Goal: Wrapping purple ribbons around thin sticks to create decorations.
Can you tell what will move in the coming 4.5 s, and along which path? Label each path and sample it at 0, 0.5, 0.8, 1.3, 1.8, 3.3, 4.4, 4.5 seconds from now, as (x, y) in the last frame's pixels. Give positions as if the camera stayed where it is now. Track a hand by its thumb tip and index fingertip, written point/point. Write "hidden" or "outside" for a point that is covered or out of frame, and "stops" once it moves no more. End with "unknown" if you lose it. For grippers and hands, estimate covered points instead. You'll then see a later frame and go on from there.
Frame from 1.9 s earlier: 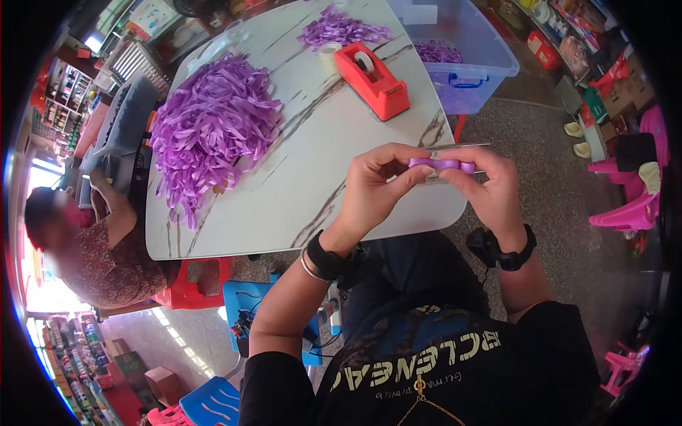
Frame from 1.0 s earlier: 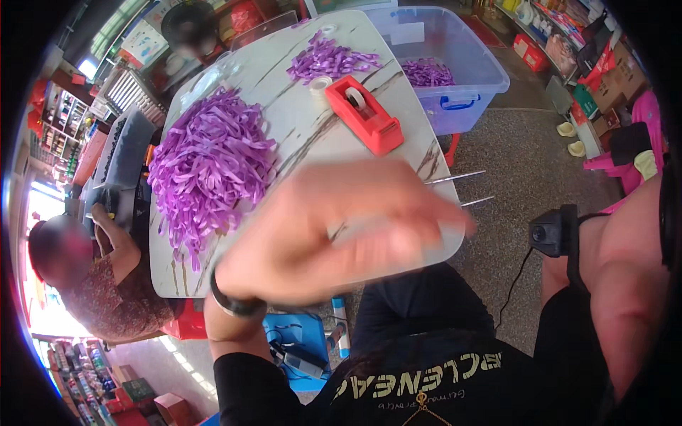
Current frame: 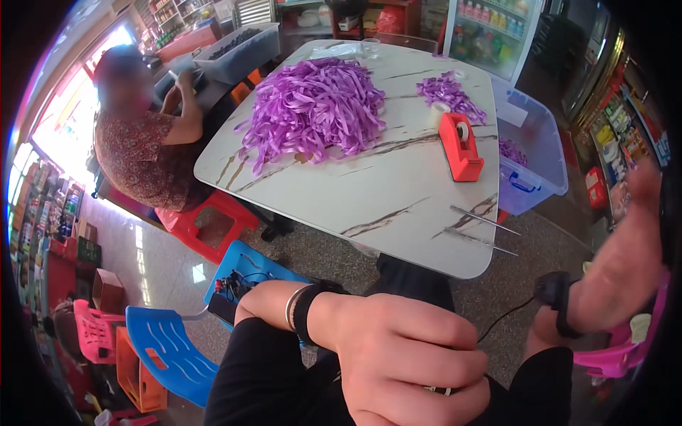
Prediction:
purple ribbon loop: hidden hidden hidden hidden (307, 173) (518, 274) (503, 273) (503, 273)
left hand: (469, 425)/outside (450, 258)/(458, 249) (339, 155)/(332, 157) (262, 169)/(261, 163) (329, 205)/(335, 186) (406, 257)/(424, 240) (473, 263)/(469, 273) (473, 264)/(470, 272)
right hand: (613, 268)/(652, 171) (439, 259)/(435, 252) (437, 260)/(435, 253) (439, 258)/(436, 255) (439, 256)/(437, 253) (572, 288)/(568, 291) (532, 281)/(532, 269) (532, 280)/(533, 268)

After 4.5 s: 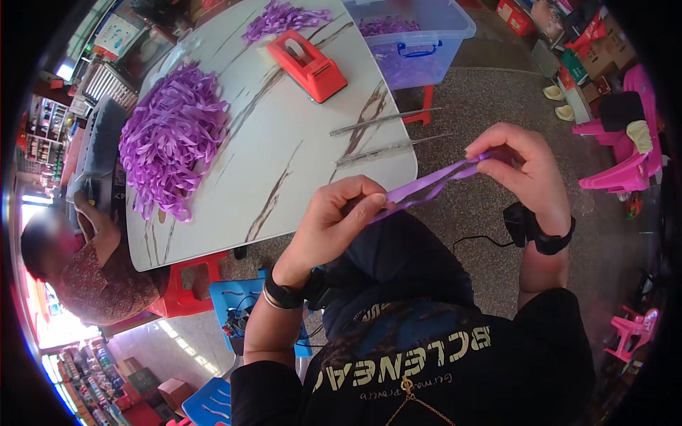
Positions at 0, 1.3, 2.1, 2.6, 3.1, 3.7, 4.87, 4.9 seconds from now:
purple ribbon loop: (432, 181) (431, 177) (396, 172) (392, 184) (402, 201) (423, 174) (453, 199) (451, 199)
left hand: (379, 196)/(388, 203) (427, 140)/(445, 154) (312, 149)/(333, 176) (309, 99)/(325, 116) (329, 194)/(326, 226) (344, 214)/(347, 227) (396, 223)/(403, 217) (396, 221)/(402, 217)
right hand: (480, 166)/(472, 151) (435, 234)/(428, 239) (452, 237)/(452, 232) (444, 288)/(440, 284) (459, 228)/(457, 221) (489, 171)/(497, 128) (443, 218)/(434, 189) (440, 213)/(432, 189)

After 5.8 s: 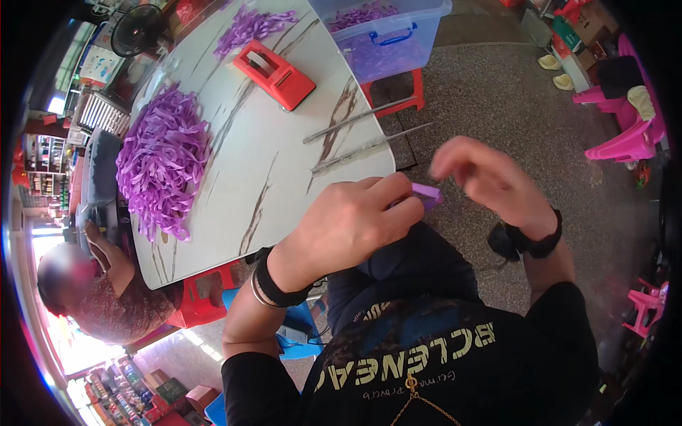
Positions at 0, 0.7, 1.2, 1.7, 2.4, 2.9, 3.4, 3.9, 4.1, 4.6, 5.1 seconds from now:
purple ribbon loop: (426, 194) (444, 179) (439, 118) (402, 126) (408, 159) (431, 194) (428, 194) (427, 189) (429, 200) (435, 201) (434, 197)
left hand: (397, 221)/(399, 215) (433, 177)/(436, 194) (378, 105)/(380, 102) (384, 103)/(382, 98) (390, 102)/(382, 100) (386, 99)/(379, 95) (387, 98)/(379, 96) (389, 101)/(381, 98) stops
right hand: (466, 187)/(447, 192) (453, 184)/(458, 183) (448, 101)/(442, 105) (406, 123)/(399, 123) (430, 209)/(428, 207) (460, 283)/(457, 286) (448, 286)/(445, 288) (449, 271)/(443, 269) (446, 294)/(443, 292) (456, 299)/(454, 296) (455, 291)/(452, 287)

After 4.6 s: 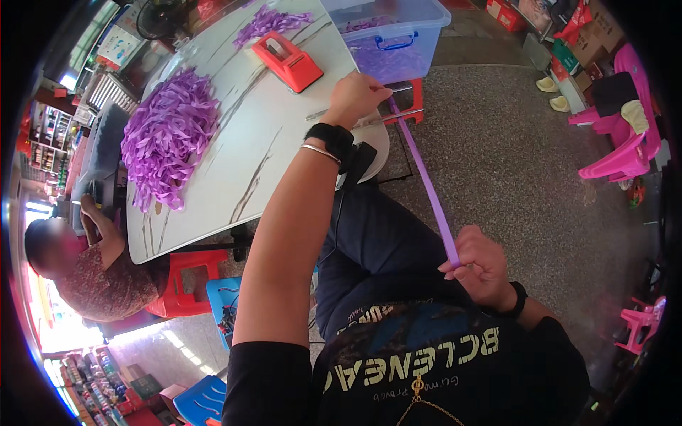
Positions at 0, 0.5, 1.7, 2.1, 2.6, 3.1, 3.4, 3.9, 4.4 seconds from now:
purple ribbon loop: (427, 181) (427, 177) (396, 47) (385, 95) (409, 148) (393, 96) (399, 117) (399, 113) (399, 112)
left hand: (388, 95)/(382, 93) (389, 96)/(383, 95) (387, 100)/(383, 104) (382, 93)/(378, 96) (387, 98)/(387, 98) (380, 89)/(377, 93) (387, 97)/(384, 97) (375, 85)/(377, 88) (396, 142)/(407, 141)
right hand: (449, 273)/(447, 270) (447, 266)/(444, 260) outside (367, 56)/(362, 62) (433, 208)/(425, 210) (387, 59)/(376, 67) (400, 116)/(394, 121) (404, 132)/(402, 132) (406, 131)/(404, 133)

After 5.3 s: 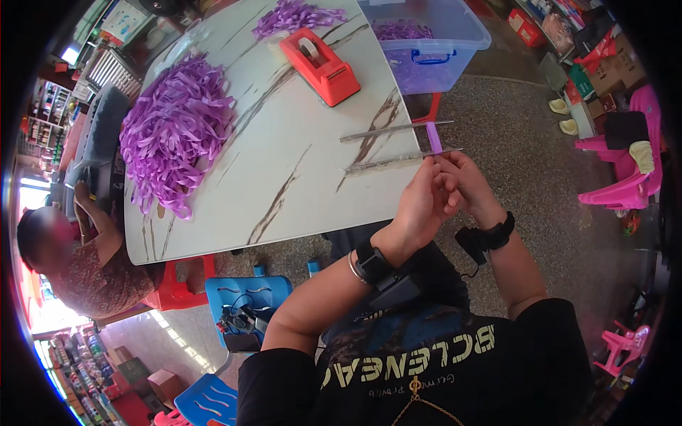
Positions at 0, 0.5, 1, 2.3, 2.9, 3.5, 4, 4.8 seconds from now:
purple ribbon loop: (434, 138) (436, 138) (434, 142) (438, 158) (439, 152) (438, 144) stops
left hand: (434, 161)/(447, 173) (435, 165)/(442, 166) (437, 169)/(436, 167) (439, 177)/(437, 165) stops
right hand: (439, 157)/(430, 160) (441, 157)/(432, 160) (445, 107)/(439, 113) (354, 88)/(363, 87) (426, 136)/(438, 137) (444, 144)/(452, 132) (435, 132)/(424, 139) (435, 142)/(426, 147)

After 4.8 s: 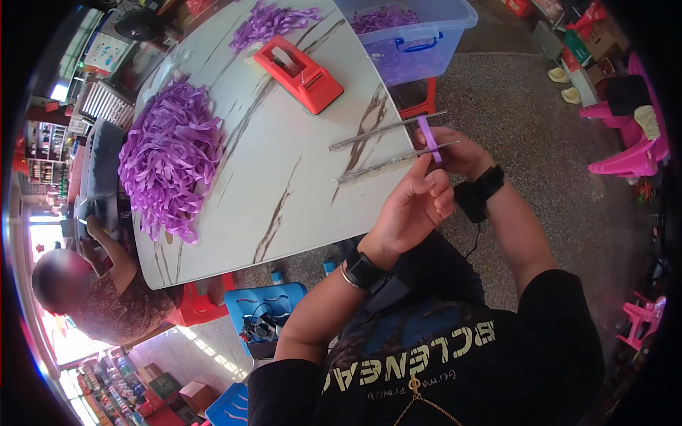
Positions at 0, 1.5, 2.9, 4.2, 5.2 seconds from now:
purple ribbon loop: (429, 140) (427, 140) (429, 140) (482, 141) (347, 176)
left hand: (431, 181)/(433, 170) (430, 183)/(432, 171) (430, 183)/(437, 162) (447, 191)/(452, 154) (331, 195)/(323, 168)
right hand: (429, 135)/(421, 142) (423, 141)/(415, 145) (431, 131)/(426, 136) (477, 128)/(457, 121) (354, 184)/(346, 160)

